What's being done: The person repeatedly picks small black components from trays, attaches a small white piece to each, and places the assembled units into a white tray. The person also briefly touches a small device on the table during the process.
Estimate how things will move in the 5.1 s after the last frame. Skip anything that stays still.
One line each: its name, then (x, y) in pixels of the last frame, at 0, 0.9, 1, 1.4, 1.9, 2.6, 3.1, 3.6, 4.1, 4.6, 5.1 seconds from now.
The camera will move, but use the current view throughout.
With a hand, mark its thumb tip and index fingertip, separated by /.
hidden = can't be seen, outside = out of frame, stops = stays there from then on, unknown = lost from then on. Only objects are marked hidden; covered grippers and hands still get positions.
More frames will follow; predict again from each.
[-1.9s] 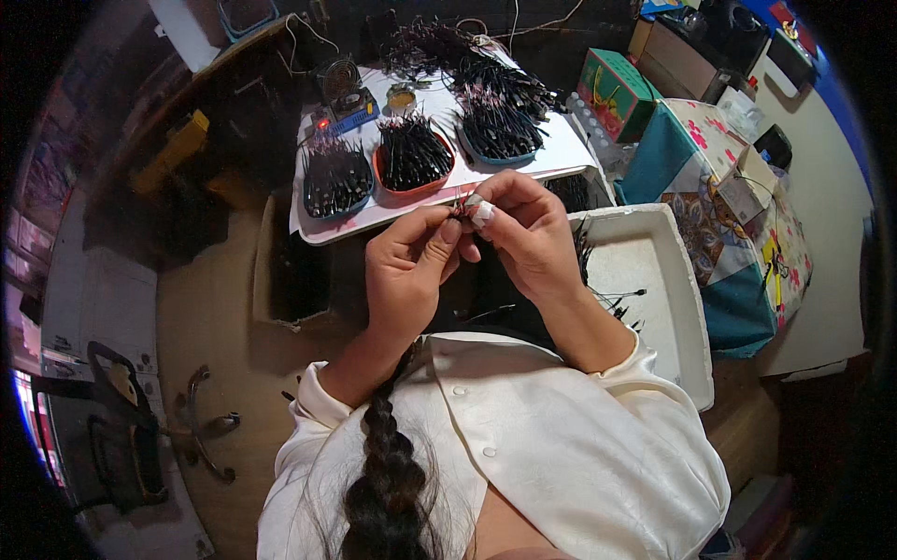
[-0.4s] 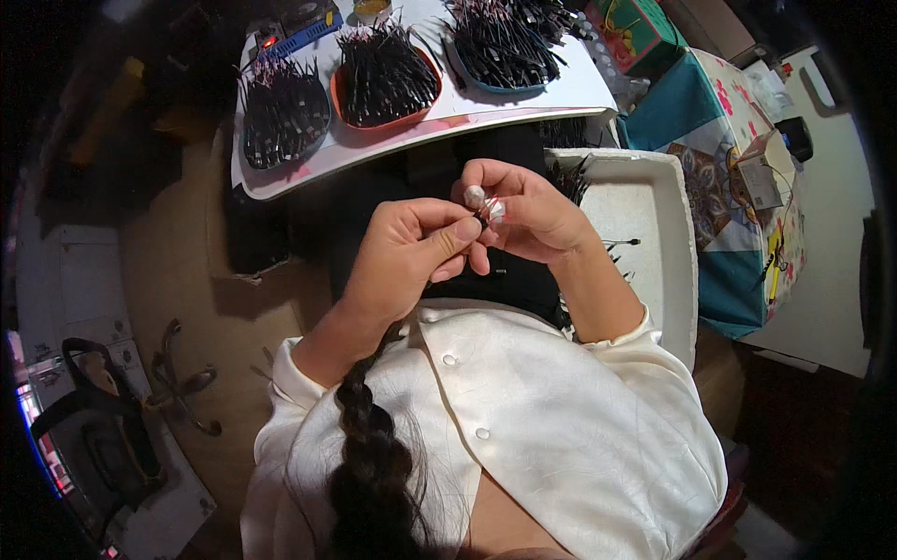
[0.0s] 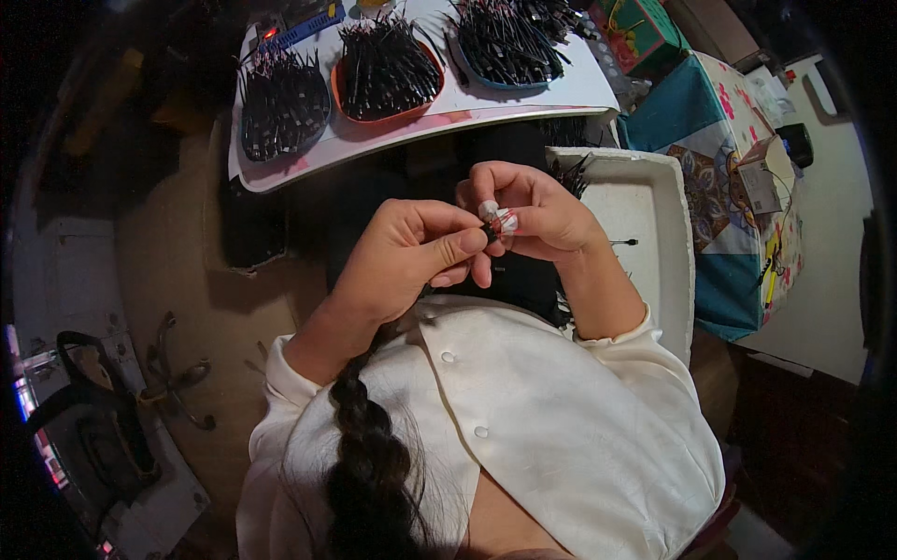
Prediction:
black cable bundle with red wire ends: (491, 230) (474, 230) (477, 236) (475, 234) (486, 246) (474, 257) (466, 270) (473, 265) (474, 280) (483, 262) (471, 139)
left hand: (483, 230)/(497, 246) (468, 237)/(477, 241) (466, 245)/(474, 251) (465, 239)/(472, 250) (463, 260)/(473, 243) (467, 265)/(472, 254) (463, 275)/(475, 264) (461, 268)/(480, 261) (466, 279)/(481, 280) (465, 260)/(477, 251) (462, 141)/(474, 143)
right hand: (508, 223)/(491, 208) (487, 218)/(506, 229) (511, 192)/(523, 210) (502, 249)/(498, 213) (504, 236)/(494, 245) (511, 254)/(502, 248) (520, 247)/(523, 236) (492, 266)/(498, 246) (512, 274)/(511, 252) (499, 265)/(502, 243) (488, 155)/(494, 124)

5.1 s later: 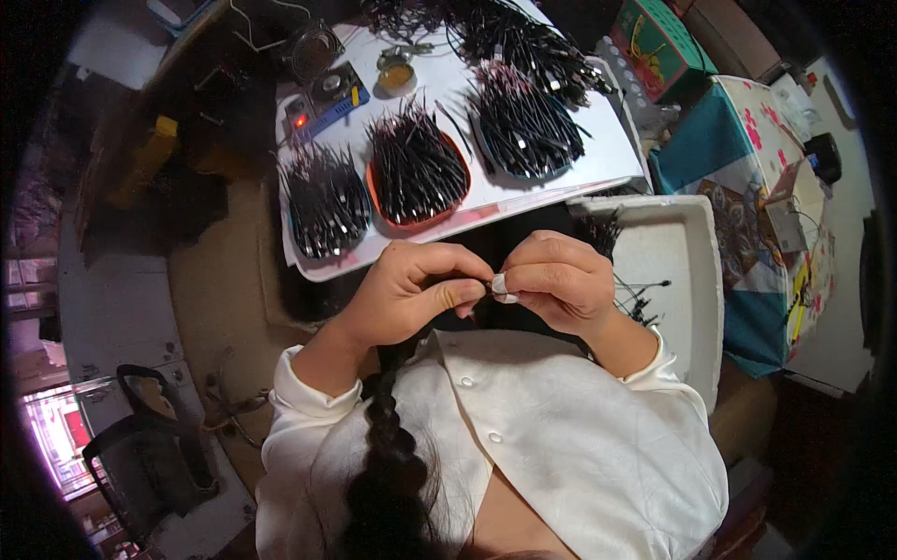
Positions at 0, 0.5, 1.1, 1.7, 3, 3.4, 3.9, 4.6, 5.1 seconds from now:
black cable bundle with red wire ends: (486, 286) (390, 80) (388, 84) (307, 92) (331, 36) (808, 288) (604, 250) hidden hidden
left hand: (479, 287)/(491, 284) (395, 73)/(398, 69) (391, 78)/(392, 80) (320, 73)/(318, 73) (336, 56)/(363, 44) (614, 159)/(592, 77) (351, 244)/(354, 238) (314, 184)/(310, 194) (307, 184)/(315, 183)
right hand: (501, 297)/(503, 278) (489, 225)/(472, 190) (485, 231)/(465, 194) (492, 233)/(475, 208) (474, 273)/(486, 186) (779, 300)/(766, 276) (597, 258)/(609, 270) (382, 184)/(398, 182) (417, 156)/(438, 152)

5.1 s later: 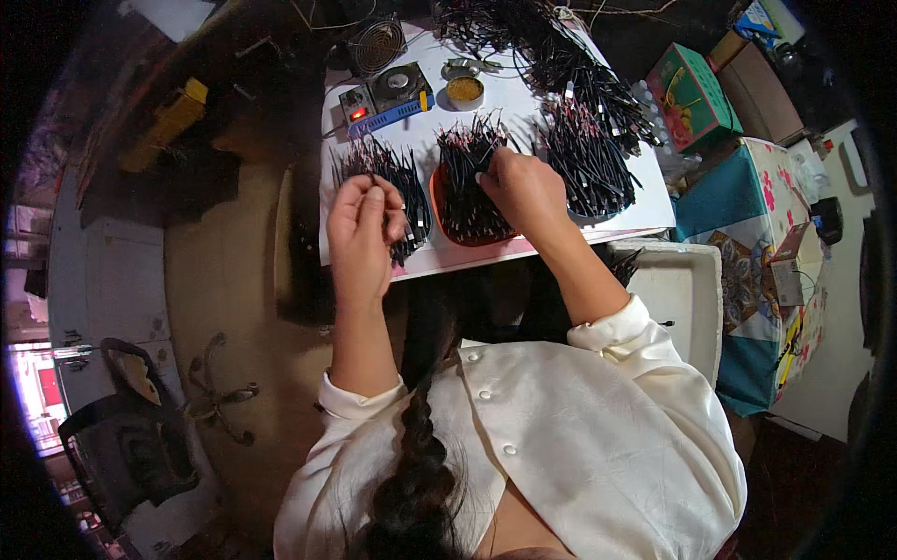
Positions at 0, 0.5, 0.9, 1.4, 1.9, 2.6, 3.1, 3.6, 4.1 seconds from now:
short black connector cable: (384, 196) (431, 206) (433, 209) (501, 253) (551, 267) (547, 294) (544, 296) (548, 304) (560, 314)
short black connector cable: (485, 160) (490, 154) (488, 153) (511, 272) (554, 268) (551, 296) (548, 297) (552, 306) (562, 315)
left hand: (377, 184)/(386, 184) (433, 199)/(444, 203) (434, 203)/(445, 207) (484, 222)/(498, 209) (547, 273)/(550, 256) (535, 296)/(544, 282) (536, 300)/(547, 290) (542, 315)/(550, 297) (546, 321)/(552, 311)
right hand: (483, 176)/(503, 176) (488, 169)/(504, 168) (488, 164)/(503, 161) (513, 242)/(506, 240) (565, 267)/(563, 253) (580, 293)/(566, 273) (559, 290)/(553, 277) (571, 307)/(561, 275) (579, 309)/(571, 293)

